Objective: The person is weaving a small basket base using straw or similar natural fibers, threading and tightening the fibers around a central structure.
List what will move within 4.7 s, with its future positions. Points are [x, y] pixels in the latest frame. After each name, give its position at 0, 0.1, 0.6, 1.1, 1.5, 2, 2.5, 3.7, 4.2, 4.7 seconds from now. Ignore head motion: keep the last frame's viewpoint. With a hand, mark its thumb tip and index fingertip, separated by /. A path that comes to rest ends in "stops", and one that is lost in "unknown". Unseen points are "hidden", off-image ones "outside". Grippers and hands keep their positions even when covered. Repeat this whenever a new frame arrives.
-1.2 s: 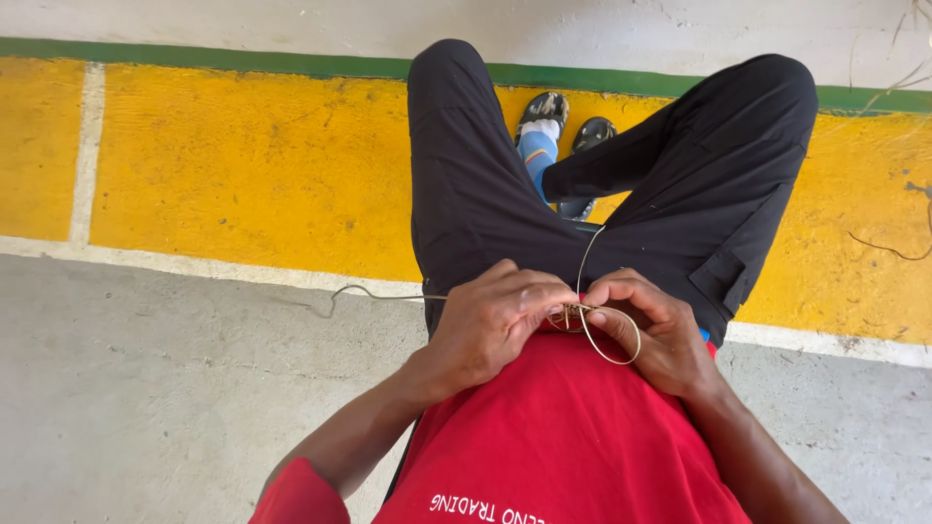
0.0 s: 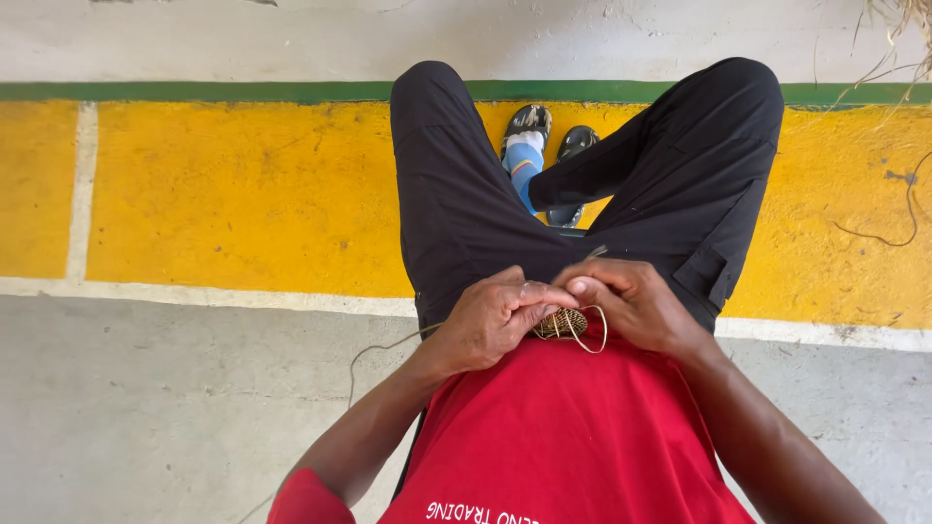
small round woven basket base: [561, 322] [562, 320] [561, 320] [556, 317] [555, 318] [552, 319] [548, 323] [593, 311] [551, 302] [550, 317]
pale weaving fiber strand: [599, 335] [600, 334] [619, 218] [603, 248] [603, 251] [599, 278] [596, 292] [577, 217] [605, 198] [597, 244]
left hand: [555, 311]/[572, 301] [558, 309]/[575, 298] [557, 298]/[562, 279] [553, 301]/[566, 292] [550, 300]/[566, 289] [550, 299]/[565, 288] [550, 305]/[564, 290] [574, 284]/[590, 277] [544, 273]/[556, 273] [547, 290]/[561, 287]
right hand: [576, 280]/[562, 275] [567, 272]/[575, 287] [675, 109]/[662, 161] [592, 316]/[588, 307] [581, 314]/[580, 305] [570, 319]/[573, 305] [569, 329]/[563, 312] [575, 126]/[605, 166] [683, 138]/[663, 155] [577, 309]/[576, 299]

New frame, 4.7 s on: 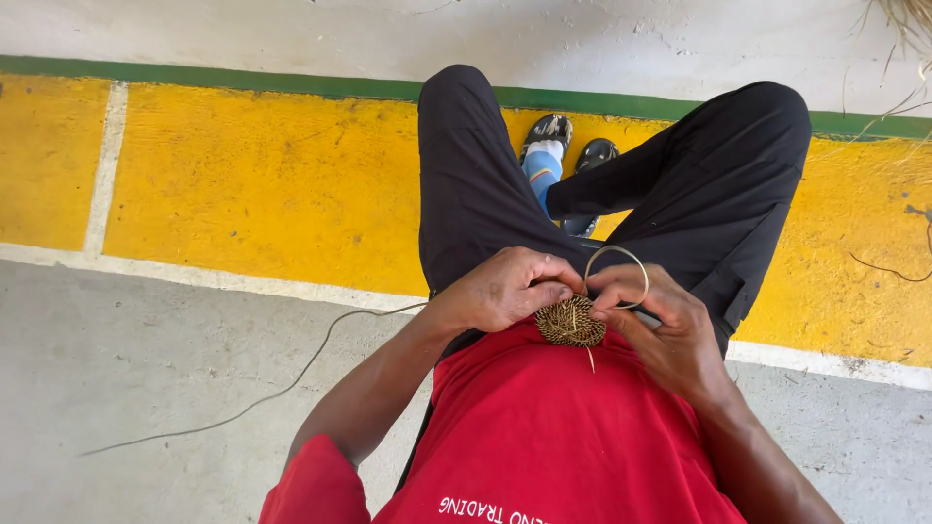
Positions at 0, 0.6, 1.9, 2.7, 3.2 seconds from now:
small round woven basket base: [569, 320] [568, 321] [592, 319] [599, 345] [558, 298]
pale weaving fiber strand: [623, 250] [621, 259] [601, 249] [575, 239] [603, 207]
left hand: [569, 293]/[582, 291] [570, 294]/[581, 292] [577, 289]/[594, 282] [586, 309]/[606, 305] [554, 278]/[566, 276]
right hand: [599, 314]/[598, 304] [593, 314]/[595, 301] [627, 253]/[604, 245] [569, 158]/[586, 173] [617, 286]/[616, 268]

